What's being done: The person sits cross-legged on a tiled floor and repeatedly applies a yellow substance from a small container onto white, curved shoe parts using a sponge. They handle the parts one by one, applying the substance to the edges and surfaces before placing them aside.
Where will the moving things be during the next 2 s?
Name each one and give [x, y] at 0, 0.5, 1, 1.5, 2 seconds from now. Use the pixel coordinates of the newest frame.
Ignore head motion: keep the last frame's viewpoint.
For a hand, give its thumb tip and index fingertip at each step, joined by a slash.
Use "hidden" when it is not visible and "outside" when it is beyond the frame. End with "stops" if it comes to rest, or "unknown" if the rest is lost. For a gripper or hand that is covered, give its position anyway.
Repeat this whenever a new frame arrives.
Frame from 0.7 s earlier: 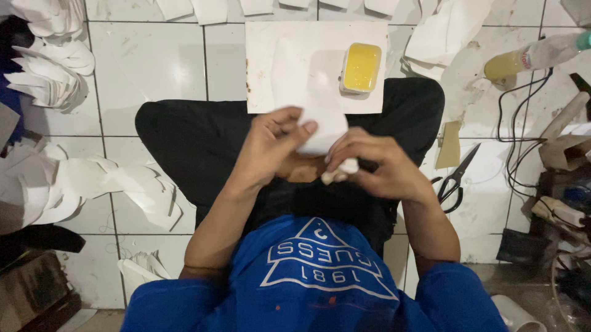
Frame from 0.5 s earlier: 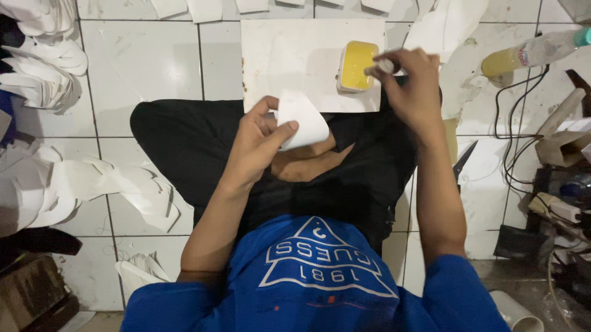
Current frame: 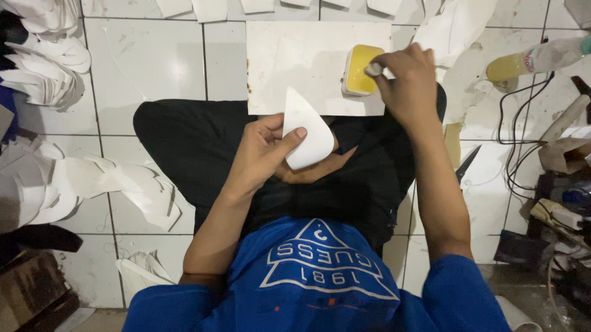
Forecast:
white curved shoe part: [306, 132] [314, 134] [324, 150] [331, 160] [325, 153]
small white sponge applicator: [376, 70] [379, 100] [358, 145] [362, 129] [364, 143]
left hand: [305, 132]/[310, 125] [312, 133]/[315, 123] [325, 154]/[324, 138] [329, 164]/[330, 144] [320, 148]/[322, 140]
right hand: [371, 72]/[374, 67] [373, 106]/[378, 96] [352, 142]/[352, 137] [365, 138]/[361, 130] [370, 147]/[360, 142]

